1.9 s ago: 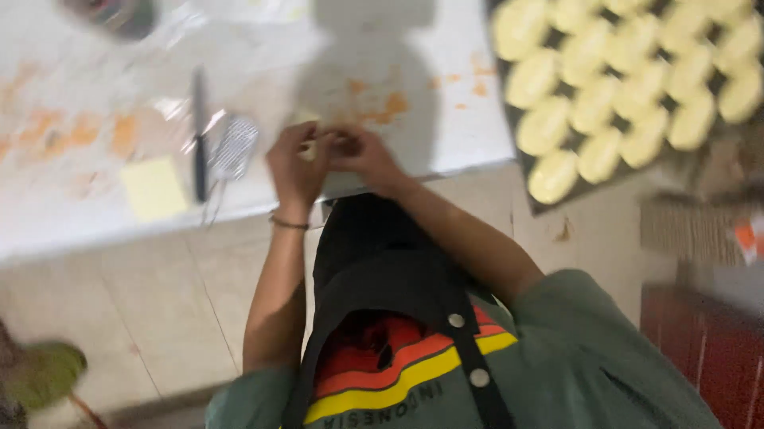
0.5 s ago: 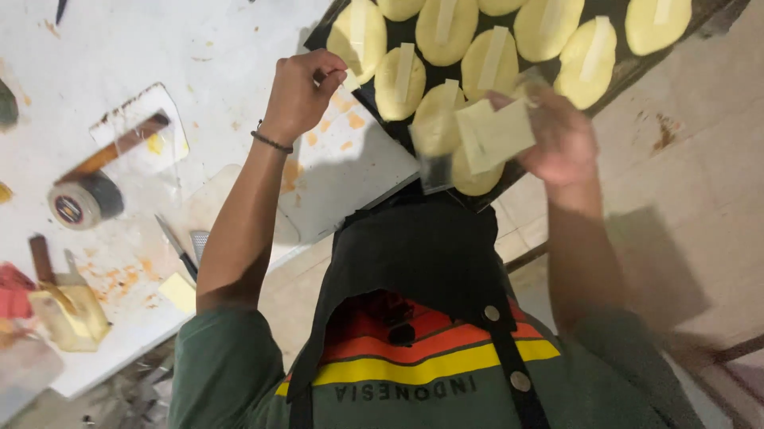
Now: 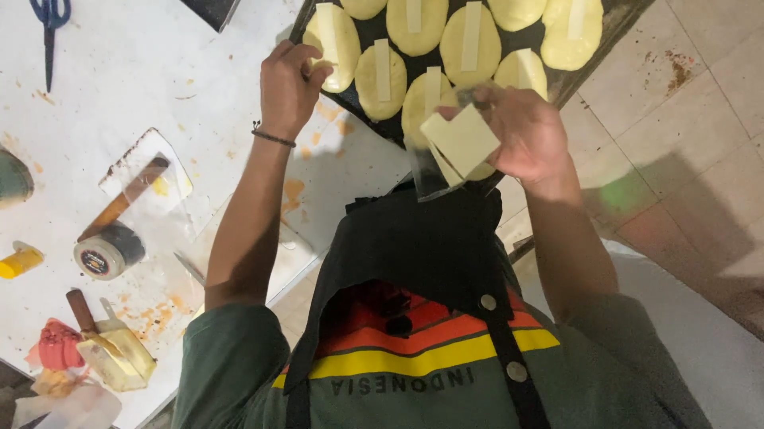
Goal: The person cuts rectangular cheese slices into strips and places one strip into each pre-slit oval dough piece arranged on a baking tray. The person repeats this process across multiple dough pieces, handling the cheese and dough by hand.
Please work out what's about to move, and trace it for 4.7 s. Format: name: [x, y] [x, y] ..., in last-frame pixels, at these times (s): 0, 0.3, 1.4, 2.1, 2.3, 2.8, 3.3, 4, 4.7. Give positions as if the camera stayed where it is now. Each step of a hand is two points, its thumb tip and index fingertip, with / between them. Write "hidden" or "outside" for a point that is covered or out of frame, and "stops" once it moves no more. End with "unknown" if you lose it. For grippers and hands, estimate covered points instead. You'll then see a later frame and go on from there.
clear plastic wrapper with cut cheese: [456, 145] [419, 144] [447, 157] [557, 110] [540, 115] [500, 204] [484, 246] [483, 207] [545, 217]
small cheese piece: [318, 64] [331, 75] stops
small cheese piece: hidden hidden [424, 157] [378, 96] [379, 104] stops
small cheese piece: hidden hidden hidden hidden hidden hidden hidden [455, 230] [434, 138]
left hand: [329, 66]/[321, 58] [343, 87]/[344, 90] [429, 151]/[424, 146] [384, 93]/[383, 90] [388, 84]/[380, 71] [474, 207]/[507, 176] [467, 253]/[480, 246] [467, 227]/[466, 224] [438, 140]/[440, 137]
right hand: [505, 94]/[482, 101] [440, 117]/[425, 98] [454, 99]/[416, 78] [594, 68]/[556, 16] [556, 66]/[530, 48] [522, 179]/[476, 124] [507, 205]/[474, 174] [503, 204]/[511, 171] [555, 216]/[626, 185]

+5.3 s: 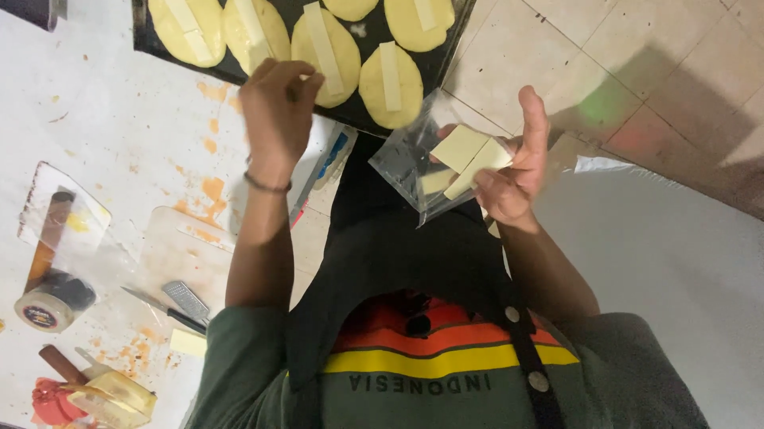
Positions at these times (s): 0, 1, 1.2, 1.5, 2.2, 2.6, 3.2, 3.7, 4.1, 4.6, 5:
clear plastic wrapper with cut cheese: [442, 164] [456, 206] [475, 205] [510, 198] [496, 197] [507, 210] [498, 203] [490, 182] [505, 169] [503, 169] [497, 180]
small cheese piece: hidden hidden [389, 136] [396, 123] [396, 114] stops
small cheese piece: hidden hidden hidden hidden hidden hidden [495, 176] [295, 27] outside outside outside
left hand: [321, 77]/[319, 75] [434, 201]/[443, 193] [384, 139]/[392, 132] [391, 117]/[395, 114] [389, 106]/[391, 104] [507, 219]/[499, 197] [496, 178]/[508, 166] [288, 37]/[299, 17] outside outside outside
right hand: [479, 172]/[533, 93] [461, 225]/[467, 169] [481, 218]/[503, 159] [516, 205]/[553, 156] [505, 203]/[542, 149] [512, 216]/[538, 151] [498, 215]/[516, 144] [515, 189]/[543, 108] [519, 178]/[548, 101] [520, 179]/[549, 107] [513, 186]/[544, 114]

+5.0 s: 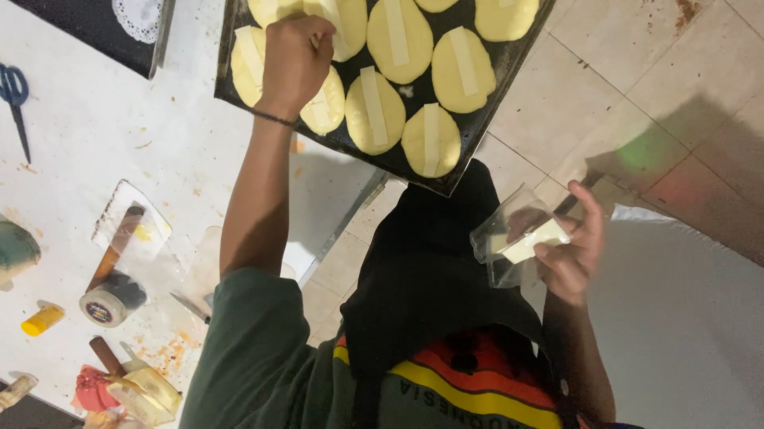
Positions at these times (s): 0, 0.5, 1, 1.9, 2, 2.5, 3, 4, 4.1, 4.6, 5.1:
clear plastic wrapper with cut cheese: [521, 241] [489, 232] [468, 225] [439, 172] [431, 164] [439, 118] [462, 105] [402, 184] [392, 193] [374, 194] [397, 181]
small cheese piece: hidden hidden hidden hidden hidden hidden hidden hidden hidden [252, 29] [262, 14]
left hand: [322, 37]/[335, 35] [413, 168]/[417, 160] [416, 245]/[421, 228] [424, 201]/[406, 178] [407, 185]/[399, 177] outside outside [395, 190]/[378, 171] [373, 194]/[366, 188] [255, 29]/[254, 26] [263, 15]/[237, 14]
right hand: [536, 248]/[570, 186] [508, 235]/[508, 193] [486, 225]/[505, 156] [453, 179]/[502, 125] [444, 174]/[484, 119] [456, 147]/[488, 71] [490, 142]/[525, 74] [418, 178]/[431, 134] [413, 182]/[425, 142] [403, 189]/[416, 151] [423, 178]/[442, 141]

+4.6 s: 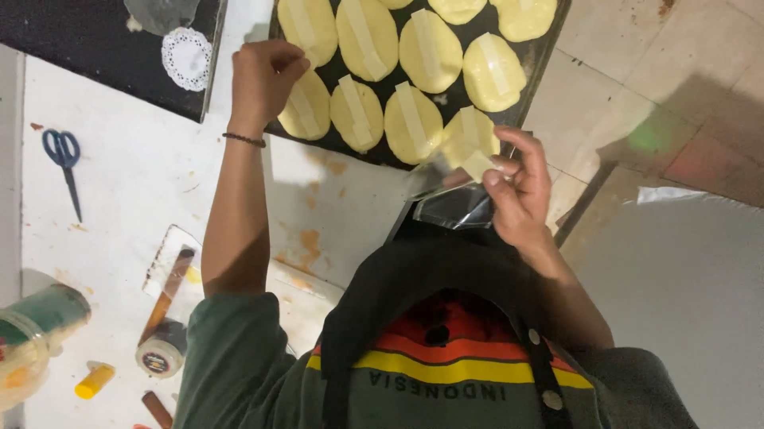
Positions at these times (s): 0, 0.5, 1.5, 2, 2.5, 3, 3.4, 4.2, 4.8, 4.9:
clear plastic wrapper with cut cheese: [457, 185] [476, 170] [539, 146] [643, 13] outside outside outside outside outside outside
small cheese piece: [303, 62] [308, 49] [320, 47] stops
small cheese piece: hidden hidden [432, 45] outside stops
small cheese piece: hidden hidden hidden hidden hidden hidden hidden [579, 8] outside outside
left hand: [307, 61]/[305, 59] [308, 50]/[288, 51] [433, 42]/[443, 42] outside outside outside outside [568, 15]/[582, 4] outside outside
right hand: [487, 175]/[494, 137] [503, 162]/[516, 126] [568, 140]/[584, 78] [671, 6]/outside outside outside outside outside outside outside

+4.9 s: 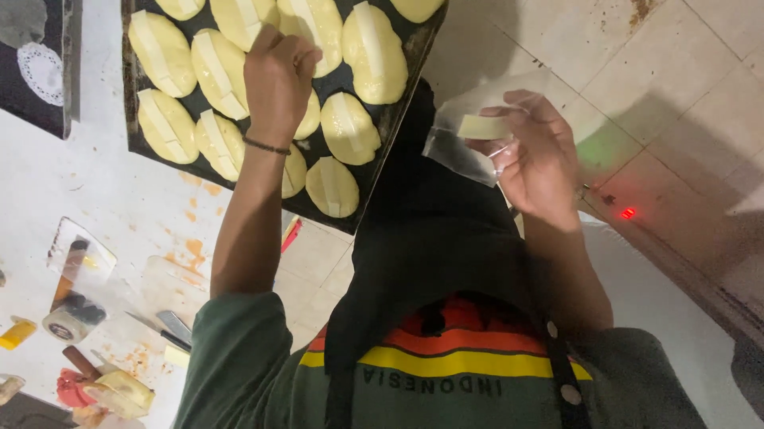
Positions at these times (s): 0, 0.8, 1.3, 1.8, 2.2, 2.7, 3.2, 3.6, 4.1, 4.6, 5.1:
clear plastic wrapper with cut cheese: [481, 129] [441, 136] [430, 133] [523, 111] [496, 138] [478, 141] [464, 142] [481, 126] [492, 109] [513, 102] [518, 121]
small cheese piece: hidden hidden [419, 159] [375, 95] [377, 90] stops
small cheese piece: hidden hidden hidden hidden hidden hidden hidden hidden [493, 122] [421, 11] outside
small cheese piece: hidden hidden hidden hidden hidden hidden hidden hidden hidden [532, 114] [535, 130]
left hand: [307, 52]/[308, 61] [431, 157]/[429, 135] [424, 161]/[421, 164] [388, 99]/[366, 101] [387, 96]/[379, 86] [391, 96]/[388, 84] [469, 163]/[471, 151] [475, 139]/[475, 125] [492, 117]/[492, 117] [428, 8]/[423, 4] outside
right hand: [510, 117]/[504, 106] [446, 141]/[449, 109] [447, 137]/[450, 109] [552, 109]/[551, 93] [520, 130]/[524, 109] [511, 135]/[498, 122] [485, 147]/[478, 110] [508, 124]/[504, 88] [515, 109]/[511, 66] [549, 105]/[547, 97] [550, 121]/[543, 119]

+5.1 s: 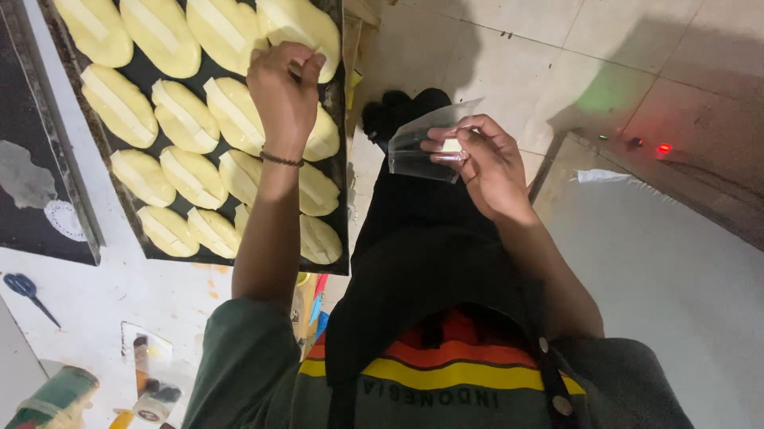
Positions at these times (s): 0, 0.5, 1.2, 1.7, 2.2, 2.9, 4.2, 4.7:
clear plastic wrapper with cut cheese: [432, 143] [405, 154] [338, 156] [422, 118] [441, 119] [278, 292] hidden hidden
whole square cheese slice: [246, 418] [246, 418] [246, 418] [246, 418] [246, 418] [246, 418] [255, 409] outside
small cheese piece: [451, 145] [423, 155] [342, 189] [235, 53] [241, 54] hidden hidden hidden
left hand: [321, 54]/[313, 60] [326, 98]/[318, 84] [327, 177]/[331, 179] [240, 58]/[229, 63] [240, 54]/[240, 56] [255, 291]/[238, 277] outside outside
right hand: [461, 134]/[454, 134] [429, 134]/[430, 143] [362, 133]/[359, 146] [452, 109]/[453, 112] [469, 100]/[469, 102] [274, 267]/[271, 264] outside outside

